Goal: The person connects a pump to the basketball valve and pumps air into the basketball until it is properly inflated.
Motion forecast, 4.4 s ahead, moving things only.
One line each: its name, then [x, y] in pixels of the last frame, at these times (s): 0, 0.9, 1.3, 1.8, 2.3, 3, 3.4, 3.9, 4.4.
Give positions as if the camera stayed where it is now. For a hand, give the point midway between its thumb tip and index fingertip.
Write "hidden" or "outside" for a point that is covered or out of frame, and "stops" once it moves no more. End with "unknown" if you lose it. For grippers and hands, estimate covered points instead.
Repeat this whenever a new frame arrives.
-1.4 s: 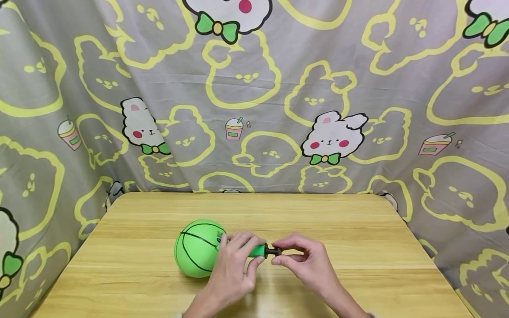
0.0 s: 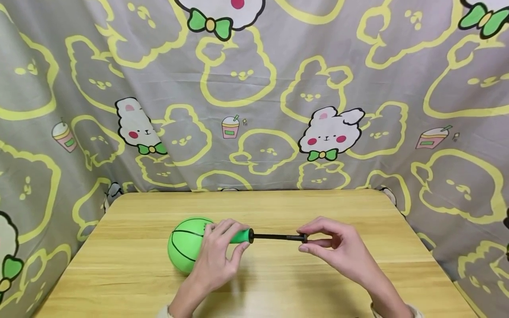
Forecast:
green hand pump with black plunger: [247, 236] [243, 236] [247, 242] [251, 249] [250, 244] [247, 238] [246, 239] [250, 244] [253, 249]
left hand: [250, 238] [248, 239] [253, 243] [263, 251] [259, 247] [250, 240] [252, 241] [257, 247] [264, 252]
right hand: [303, 245] [293, 241] [283, 245] [271, 254] [279, 252] [302, 247] [298, 245] [285, 249] [273, 254]

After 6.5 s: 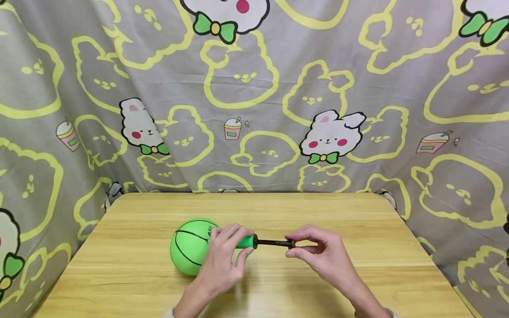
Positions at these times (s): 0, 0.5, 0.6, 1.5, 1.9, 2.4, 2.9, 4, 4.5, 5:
left hand: [254, 244] [262, 251] [264, 252] [255, 244] [254, 242] [253, 242] [257, 246] [262, 248] [255, 242] [250, 238]
right hand: [289, 249] [274, 253] [273, 254] [295, 251] [306, 248] [300, 248] [286, 249] [281, 253] [294, 248] [303, 244]

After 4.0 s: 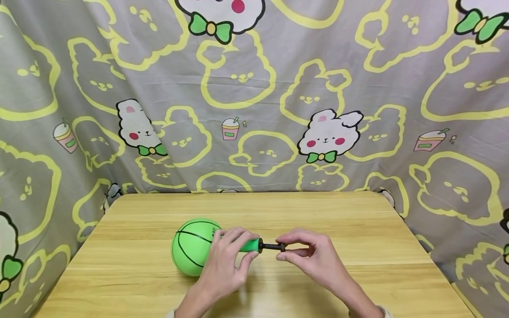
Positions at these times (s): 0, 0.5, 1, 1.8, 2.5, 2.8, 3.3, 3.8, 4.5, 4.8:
green hand pump with black plunger: [251, 246] [247, 240] [244, 236] [246, 240] [251, 250] [251, 249] [247, 241] [245, 237] [245, 239] [246, 242]
left hand: [260, 248] [253, 241] [248, 238] [253, 242] [263, 251] [263, 250] [255, 244] [249, 239] [251, 241] [254, 244]
right hand: [278, 252] [291, 247] [300, 243] [286, 243] [271, 253] [273, 254] [285, 249] [299, 246] [294, 245] [285, 247]

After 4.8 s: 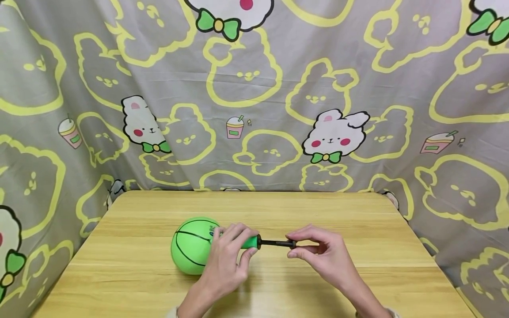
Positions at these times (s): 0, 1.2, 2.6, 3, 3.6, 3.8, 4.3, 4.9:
left hand: [259, 244] [267, 249] [255, 240] [259, 244] [268, 250] [269, 251] [265, 246] [254, 237]
right hand: [290, 248] [278, 254] [300, 246] [290, 246] [276, 253] [275, 252] [283, 251] [303, 243]

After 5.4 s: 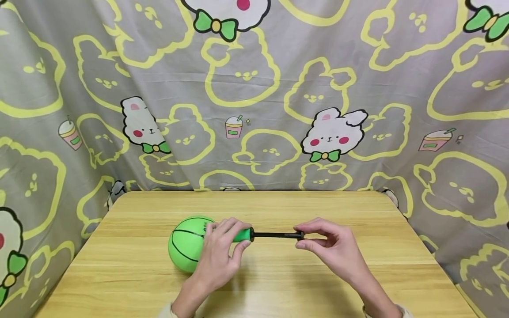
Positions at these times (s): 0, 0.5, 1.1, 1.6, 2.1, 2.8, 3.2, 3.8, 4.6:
green hand pump with black plunger: [247, 235] [251, 241] [255, 247] [256, 246] [253, 240] [251, 237] [252, 238] [256, 243] [259, 245]
left hand: [253, 237] [260, 242] [268, 249] [268, 248] [261, 242] [257, 238] [259, 239] [266, 244] [271, 247]
right hand: [300, 241] [287, 245] [274, 252] [279, 252] [292, 248] [309, 243] [307, 241] [289, 247] [280, 249]

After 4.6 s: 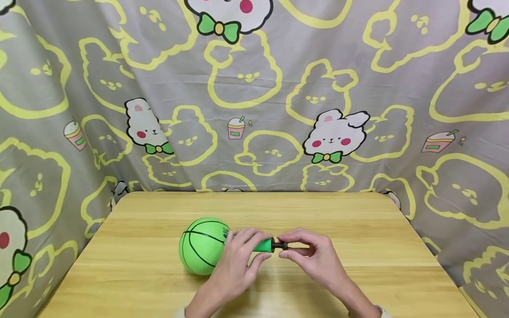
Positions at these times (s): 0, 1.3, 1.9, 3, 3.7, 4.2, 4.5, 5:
small green basketball: [205, 246] [218, 243] [220, 245] stops
green hand pump with black plunger: [261, 246] [269, 245] [271, 249] [277, 252] [279, 254] stops
left hand: [273, 248] [231, 241] [235, 244] [238, 246] stops
right hand: [281, 250] [269, 248] [246, 251] [252, 254] [254, 256] [254, 255] [250, 254] [250, 254]

